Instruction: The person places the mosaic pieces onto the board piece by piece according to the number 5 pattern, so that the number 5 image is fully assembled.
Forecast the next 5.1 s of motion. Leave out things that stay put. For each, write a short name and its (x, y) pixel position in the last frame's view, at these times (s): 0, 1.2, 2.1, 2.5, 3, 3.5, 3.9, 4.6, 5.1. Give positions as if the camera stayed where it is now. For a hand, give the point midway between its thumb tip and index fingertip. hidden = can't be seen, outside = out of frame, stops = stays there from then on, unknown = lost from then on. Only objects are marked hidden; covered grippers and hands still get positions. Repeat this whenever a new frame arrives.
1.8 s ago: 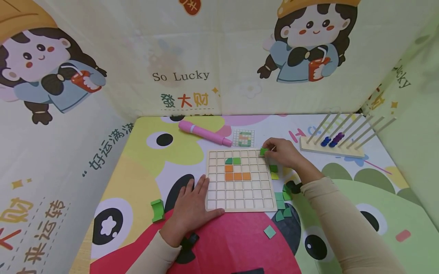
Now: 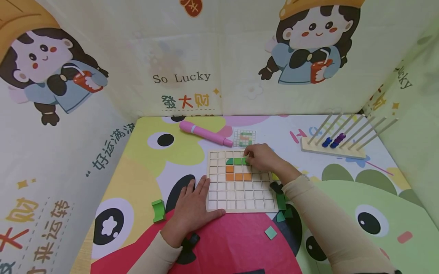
green square mosaic tile: (275, 170) (275, 170) (273, 166) (261, 162) (253, 160) stops
right hand: (246, 158) (275, 171) (276, 166) (263, 161) (255, 160) (255, 161) (254, 160) (263, 162) (275, 176)

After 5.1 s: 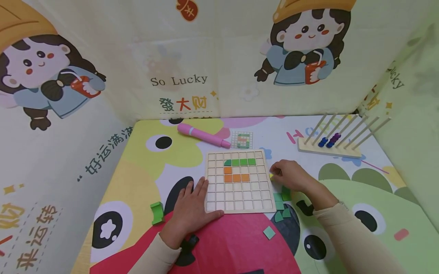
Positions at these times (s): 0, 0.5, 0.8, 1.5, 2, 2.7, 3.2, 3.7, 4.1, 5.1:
yellow rounded mosaic tile: (272, 177) (272, 176) (273, 176) (257, 177) (252, 176) stops
teal square mosaic tile: (286, 189) (286, 189) (286, 189) (286, 189) (286, 189) (286, 189) (286, 189) (286, 189) (284, 188) (256, 186)
right hand: (273, 176) (273, 179) (275, 179) (259, 177) (255, 177) (253, 177) (259, 175) (283, 189) (288, 193) (260, 187)

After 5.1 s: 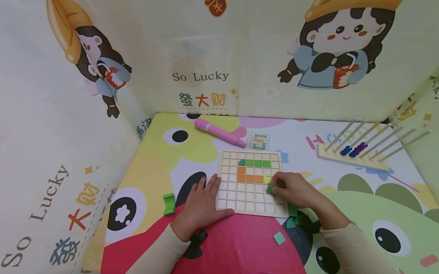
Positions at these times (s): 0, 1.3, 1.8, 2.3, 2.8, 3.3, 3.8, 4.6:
teal square mosaic tile: (292, 203) (292, 203) (292, 203) (292, 203) (292, 203) (291, 202) (286, 198) (268, 196)
right hand: (274, 191) (268, 191) (280, 186) (293, 203) (292, 208) (291, 207) (288, 200) (271, 198)

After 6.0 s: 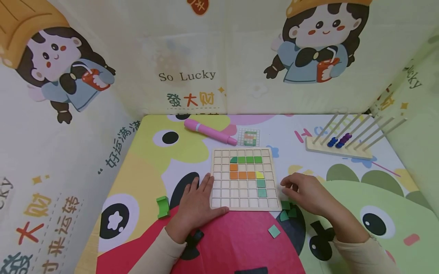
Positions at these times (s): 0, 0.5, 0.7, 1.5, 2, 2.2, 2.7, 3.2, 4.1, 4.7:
dark green rounded mosaic tile: (292, 213) (292, 213) (292, 213) (291, 213) (286, 208) (279, 201) (263, 200) stops
right hand: (282, 192) (293, 217) (293, 219) (293, 220) (283, 211) (276, 205) (265, 202) (266, 203) (271, 199) (288, 209)

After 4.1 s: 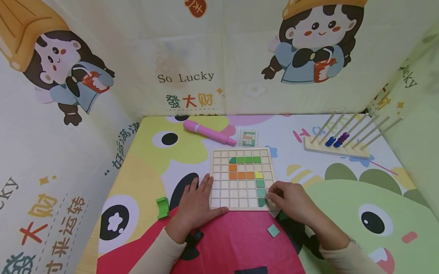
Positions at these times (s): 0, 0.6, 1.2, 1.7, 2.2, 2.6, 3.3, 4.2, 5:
teal square mosaic tile: (284, 204) (284, 204) (284, 206) (280, 203) (266, 197) (253, 199) stops
right hand: (269, 198) (286, 208) (285, 210) (282, 206) (267, 198) (255, 202) (253, 205) (258, 213) (271, 234)

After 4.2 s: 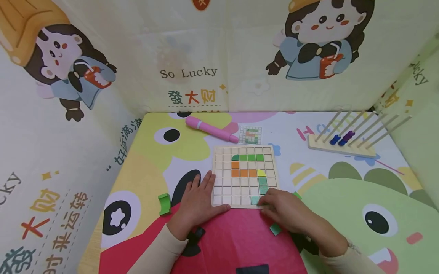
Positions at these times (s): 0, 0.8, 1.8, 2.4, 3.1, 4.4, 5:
teal square mosaic tile: (275, 229) (274, 228) (264, 216) (252, 200) (245, 201) stops
right hand: (260, 212) (273, 233) (266, 221) (255, 204) (247, 202) (276, 200) (286, 217)

